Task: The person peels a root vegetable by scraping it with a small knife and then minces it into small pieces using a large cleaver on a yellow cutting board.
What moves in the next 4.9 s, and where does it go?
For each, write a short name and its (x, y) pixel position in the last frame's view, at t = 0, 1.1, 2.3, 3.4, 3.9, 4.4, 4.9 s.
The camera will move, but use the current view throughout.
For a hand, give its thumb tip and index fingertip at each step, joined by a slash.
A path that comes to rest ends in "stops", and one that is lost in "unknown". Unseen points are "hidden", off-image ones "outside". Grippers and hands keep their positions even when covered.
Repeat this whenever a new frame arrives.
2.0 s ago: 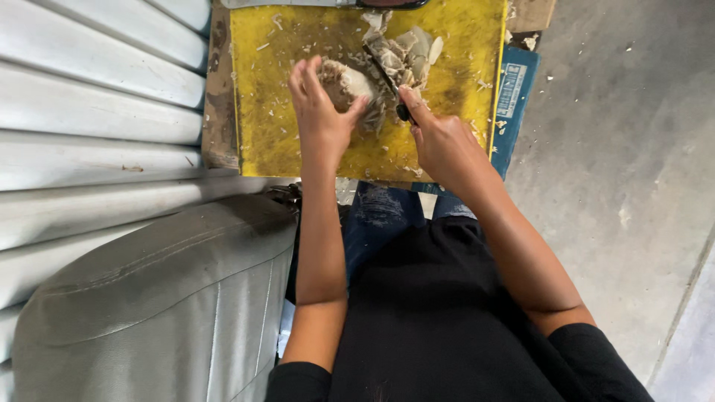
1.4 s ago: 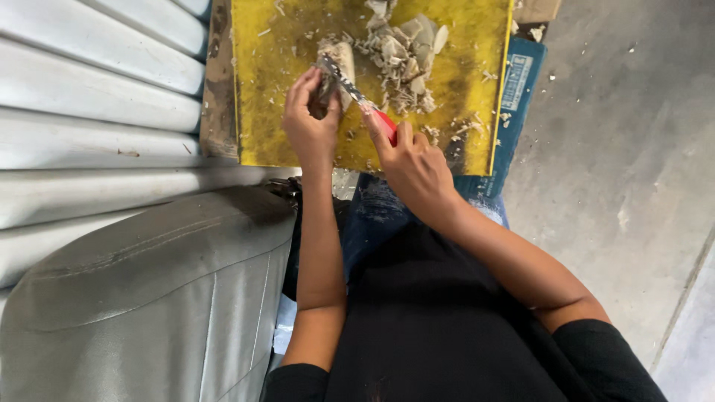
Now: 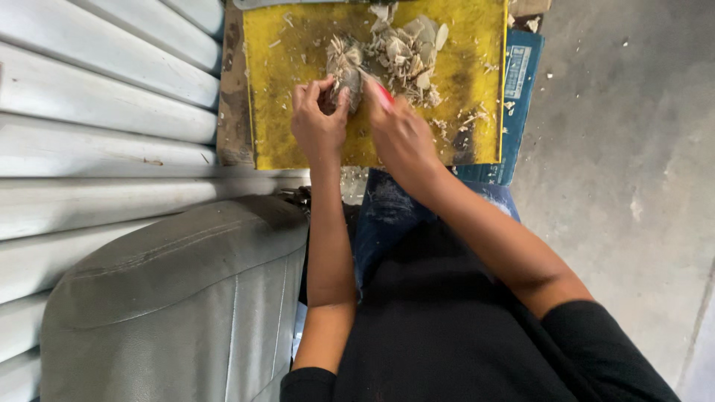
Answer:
small red-handled knife: (372, 85) (361, 93) (394, 101) (365, 73) (394, 109) (367, 68) (384, 98)
right hand: (388, 120)/(375, 76) (388, 141)/(369, 97) (430, 157)/(409, 98) (389, 124)/(372, 68) (435, 163)/(410, 112) (390, 117)/(376, 64) (412, 154)/(394, 100)

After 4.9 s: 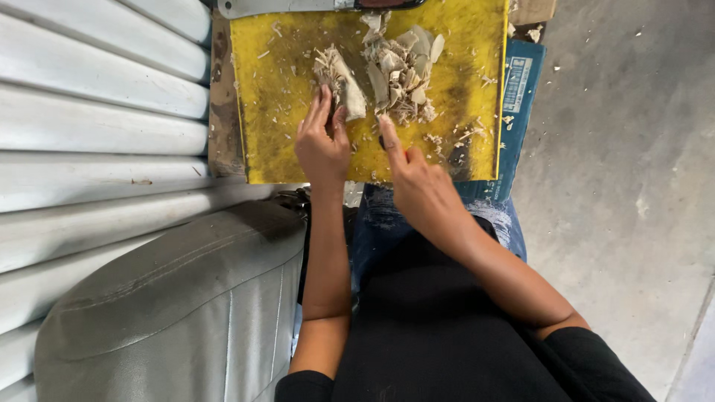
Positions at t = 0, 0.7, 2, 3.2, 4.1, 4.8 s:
small red-handled knife: (381, 117) (371, 111) (371, 98) (383, 118) (374, 102) (395, 120)
left hand: (342, 106)/(325, 87) (347, 110)/(333, 96) (359, 101)/(320, 59) (350, 97)/(317, 64) (352, 95)/(314, 62) (361, 95)/(306, 46)
right hand: (411, 175)/(392, 120) (395, 170)/(382, 117) (395, 160)/(381, 104) (410, 177)/(392, 117) (393, 149)/(379, 94) (427, 169)/(409, 113)

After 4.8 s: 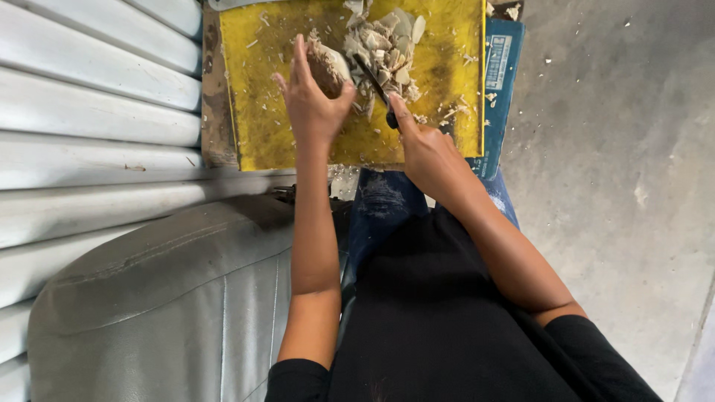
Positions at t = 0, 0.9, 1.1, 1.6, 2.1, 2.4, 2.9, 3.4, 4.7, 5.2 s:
small red-handled knife: (383, 97) (359, 92) (355, 80) (388, 122) (372, 96) (378, 90) (352, 99) (327, 83) (332, 65) (342, 68)
pale root vegetable chunk: (330, 68) (329, 66) (330, 67) (329, 67) (304, 69) (317, 67) (318, 70) (319, 80) (322, 75) (327, 76)
left hand: (352, 78)/(297, 30) (345, 88)/(301, 47) (345, 87)/(303, 45) (347, 62)/(301, 26) (314, 86)/(290, 65) (332, 87)/(302, 60) (326, 86)/(310, 74) (325, 94)/(312, 80) (326, 97)/(314, 81) (326, 100)/(316, 85)
right hand: (416, 145)/(397, 90) (393, 139)/(367, 89) (381, 127)/(361, 72) (427, 171)/(403, 121) (411, 150)/(388, 97) (413, 141)/(392, 88) (389, 139)/(358, 99) (364, 124)/(334, 84) (364, 113)/(338, 63) (371, 122)/(349, 73)

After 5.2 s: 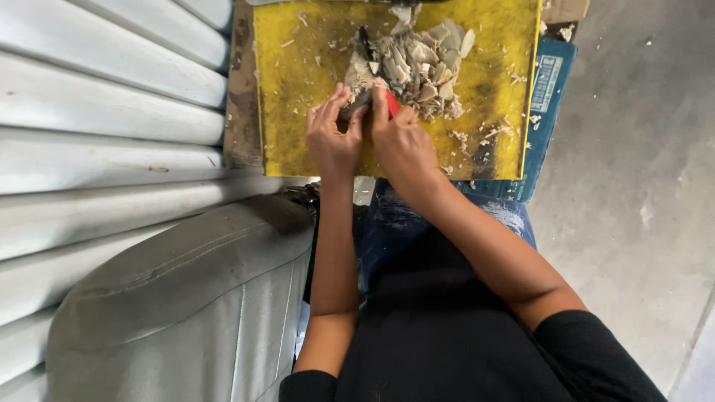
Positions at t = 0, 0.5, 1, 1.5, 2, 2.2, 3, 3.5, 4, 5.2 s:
small red-handled knife: (377, 76) (398, 123) (371, 79) (379, 91) (397, 104) (397, 125) (400, 100) (397, 104) (378, 98) (393, 101)
pale root vegetable chunk: (359, 83) (359, 86) (357, 83) (360, 84) (356, 86) (353, 88) (340, 98) (335, 83) (339, 76) (349, 68)
left hand: (355, 107)/(347, 91) (362, 107)/(347, 91) (359, 108)/(348, 88) (360, 110)/(348, 91) (359, 103)/(344, 102) (354, 103)/(341, 94) (330, 106)/(343, 110) (326, 98)/(310, 79) (335, 73)/(310, 55) (344, 69)/(325, 49)
right hand: (401, 134)/(383, 83) (421, 171)/(405, 120) (398, 142)/(383, 84) (400, 144)/(390, 94) (427, 161)/(412, 99) (424, 171)/(406, 118) (435, 157)/(412, 95) (429, 156)/(410, 101) (419, 143)/(384, 89) (422, 153)/(403, 99)

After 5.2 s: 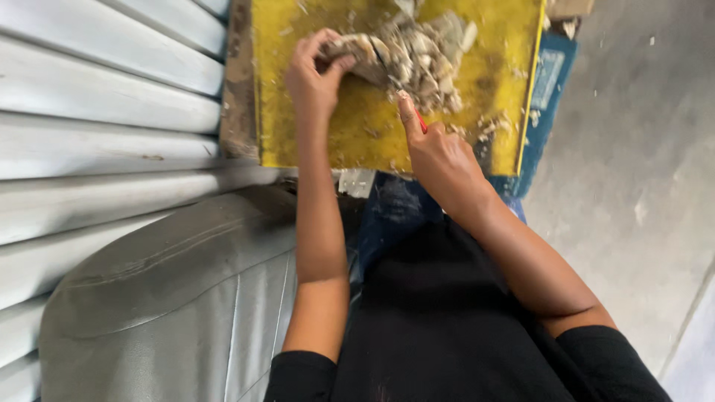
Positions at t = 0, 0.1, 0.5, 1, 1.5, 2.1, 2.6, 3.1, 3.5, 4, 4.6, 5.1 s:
small red-handled knife: (401, 93) (412, 107) (421, 109) (415, 104) (393, 97) (361, 62) (368, 59) (388, 80) (392, 84) (382, 68) (381, 67) (403, 111)
left hand: (352, 59)/(334, 37) (351, 59)/(337, 39) (349, 64)/(337, 47) (355, 41)/(348, 8) (368, 91)/(351, 73) (367, 93)/(342, 69) (366, 89)/(351, 68) (367, 87)/(352, 71) (329, 72)/(330, 60) (361, 71)/(352, 57) (358, 71)/(353, 60) (369, 74)/(362, 61)
right hand: (428, 147)/(412, 92) (434, 158)/(418, 104) (453, 163)/(440, 107) (444, 160)/(433, 102) (415, 147)/(398, 94) (392, 111)/(372, 61) (393, 107)/(377, 65) (414, 138)/(403, 79) (419, 143)/(409, 78) (408, 127)/(390, 67) (405, 120)/(389, 63) (413, 165)/(407, 105)

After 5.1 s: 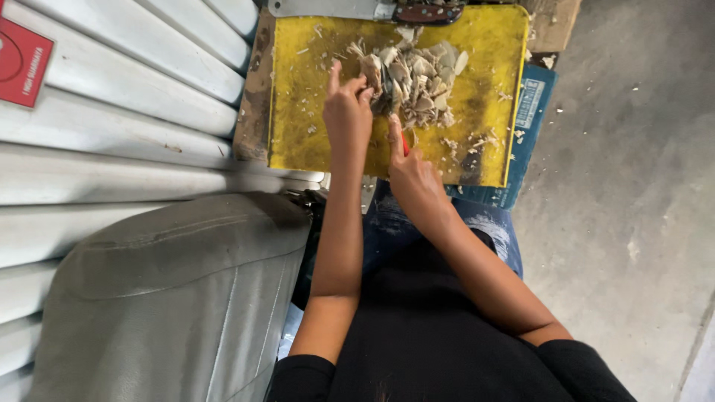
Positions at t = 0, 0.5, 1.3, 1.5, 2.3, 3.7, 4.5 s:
small red-handled knife: (397, 121) (406, 116) (368, 130) (355, 118) (397, 137) (423, 109) (422, 106)
pale root vegetable chunk: (370, 75) (363, 101) (366, 114) (360, 113) (359, 109) (379, 101) (374, 92)
left hand: (368, 91)/(362, 81) (363, 107)/(349, 75) (353, 124)/(340, 111) (352, 121)/(339, 108) (358, 123)/(344, 113) (380, 131)/(373, 111) (389, 109)/(372, 90)
right hand: (405, 169)/(400, 115) (421, 163)/(420, 114) (402, 173)/(377, 132) (387, 156)/(361, 116) (422, 172)/(397, 137) (441, 150)/(434, 105) (440, 150)/(435, 102)

